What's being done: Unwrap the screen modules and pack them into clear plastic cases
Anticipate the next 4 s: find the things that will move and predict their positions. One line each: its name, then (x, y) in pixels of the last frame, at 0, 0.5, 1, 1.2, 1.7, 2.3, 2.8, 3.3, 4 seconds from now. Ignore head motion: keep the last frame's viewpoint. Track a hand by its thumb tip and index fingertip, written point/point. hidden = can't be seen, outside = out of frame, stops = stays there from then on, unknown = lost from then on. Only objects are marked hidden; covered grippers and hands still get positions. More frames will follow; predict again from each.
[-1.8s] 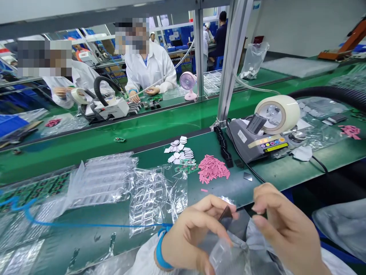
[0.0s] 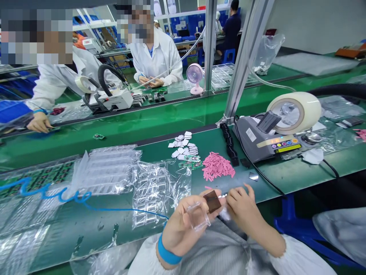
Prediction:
clear plastic case: (198, 218) (233, 241) (230, 224) (235, 224) (232, 222) (195, 208) (217, 216) (219, 221) (186, 212)
dark screen module: (212, 201) (234, 205) (251, 224) (237, 224) (232, 222) (195, 208) (216, 215) (218, 220) (186, 213)
pink connector strip: (208, 188) (208, 188) (208, 188) (208, 188) (208, 188) (208, 188) (217, 211) (216, 210) (184, 205)
left hand: (188, 217)/(207, 209) (231, 266)/(240, 233) (223, 223)/(237, 214) (227, 224)/(236, 207) (225, 223)/(233, 205) (186, 207)/(198, 197) (211, 211)/(225, 207) (214, 212)/(228, 214) (179, 208)/(192, 205)
right hand: (231, 202)/(230, 211) (240, 223)/(240, 204) (250, 228)/(245, 206) (244, 230)/(237, 210) (237, 228)/(228, 208) (210, 190)/(211, 189) (229, 203)/(229, 215) (222, 201)/(223, 214) (188, 148)/(191, 145)

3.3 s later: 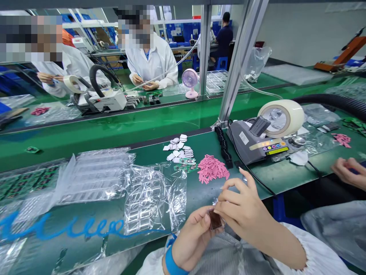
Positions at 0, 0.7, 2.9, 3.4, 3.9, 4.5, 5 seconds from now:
clear plastic case: (216, 222) (183, 215) hidden (214, 219) (219, 221) (227, 222) (228, 224)
dark screen module: (215, 221) (183, 216) hidden (214, 220) (219, 221) (227, 221) (228, 224)
pink connector strip: (213, 211) (183, 207) hidden (213, 214) (217, 211) (224, 213) (225, 214)
white backing plate: hidden (186, 150) hidden hidden (226, 204) (231, 206) (231, 209)
left hand: (212, 213)/(224, 215) (175, 211)/(188, 208) unknown
right hand: (219, 202)/(220, 215) (184, 150)/(187, 147) unknown

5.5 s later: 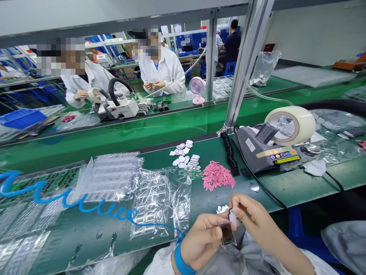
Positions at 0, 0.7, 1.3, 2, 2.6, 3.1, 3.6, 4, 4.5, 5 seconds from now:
clear plastic case: (227, 235) (226, 230) (219, 221) (221, 220) (229, 223) (232, 236) (229, 239) (233, 236) (240, 229) (250, 220)
dark screen module: (227, 234) (226, 229) (219, 221) (221, 221) (229, 224) hidden hidden hidden hidden (250, 220)
pink connector strip: (225, 224) (224, 218) (222, 214) (219, 210) (228, 213) hidden hidden hidden hidden (250, 212)
white backing plate: (233, 218) (230, 213) (228, 209) (235, 213) (249, 202) (235, 229) (233, 239) (236, 236) (254, 236) (250, 235)
left hand: (224, 231)/(238, 232) (222, 226)/(234, 226) (214, 217)/(222, 216) (214, 214)/(224, 211) (221, 215)/(239, 220) (227, 219)/(240, 231) (228, 228)/(238, 239) (234, 227)/(244, 240) (246, 222)/(251, 218) (247, 222)/(240, 224)
right hand: (233, 206)/(237, 216) (235, 211)/(229, 209) (238, 213)/(234, 217) (240, 211)/(222, 210) (254, 208)/(247, 191) (241, 231)/(230, 237) (236, 255)/(233, 249) (242, 246)/(236, 247) (262, 247)/(252, 226) (284, 172)/(277, 172)

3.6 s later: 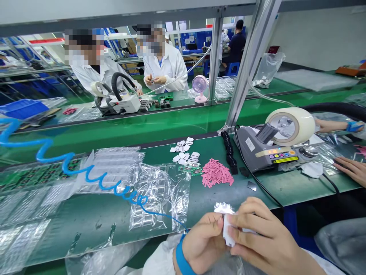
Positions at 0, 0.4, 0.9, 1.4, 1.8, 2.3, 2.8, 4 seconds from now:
clear plastic case: (225, 230) (229, 228) (236, 222) (246, 214) (244, 217) (235, 215) (216, 213) (199, 239)
dark screen module: hidden hidden hidden (246, 214) (244, 217) (235, 215) (216, 213) hidden
white backing plate: (229, 230) (233, 228) (250, 229) (246, 227) (242, 226) (234, 224) (214, 223) (198, 241)
left hand: (226, 220)/(234, 231) (231, 220)/(240, 232) (243, 216)/(248, 212) (243, 215)/(237, 218) (239, 216)/(239, 217) (231, 217)/(226, 222) (213, 214)/(211, 221) (193, 233)/(193, 232)
right hand: (232, 245)/(230, 239) (238, 237)/(232, 238) (257, 238)/(248, 220) (282, 172)/(274, 172) (280, 183)/(282, 191) (241, 212)/(244, 223) (235, 211)/(232, 204) (189, 228)/(195, 233)

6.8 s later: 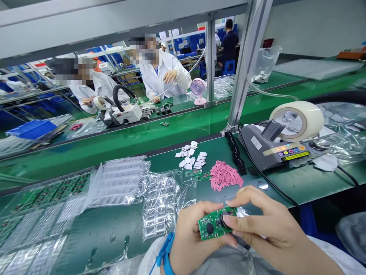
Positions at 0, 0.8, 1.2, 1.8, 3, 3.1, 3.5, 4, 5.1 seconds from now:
green circuit board: (217, 224) (211, 206) (179, 158) (163, 135) (131, 147) stops
clear plastic case: hidden hidden hidden hidden hidden hidden (150, 205) (228, 202) hidden
left hand: (232, 240)/(226, 209) (224, 200)/(218, 198) unknown
right hand: (238, 225)/(224, 224) (224, 197)/(204, 188) unknown

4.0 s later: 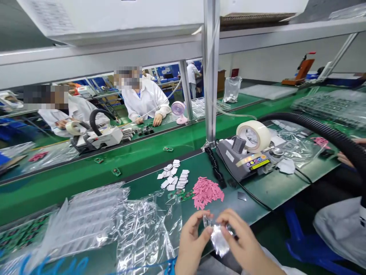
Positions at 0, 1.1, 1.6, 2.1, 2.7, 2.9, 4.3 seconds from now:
clear plastic case: (208, 222) hidden hidden (288, 226) (211, 266) (190, 271) (208, 256)
dark screen module: hidden hidden hidden (293, 211) (219, 234) (205, 243) (215, 237)

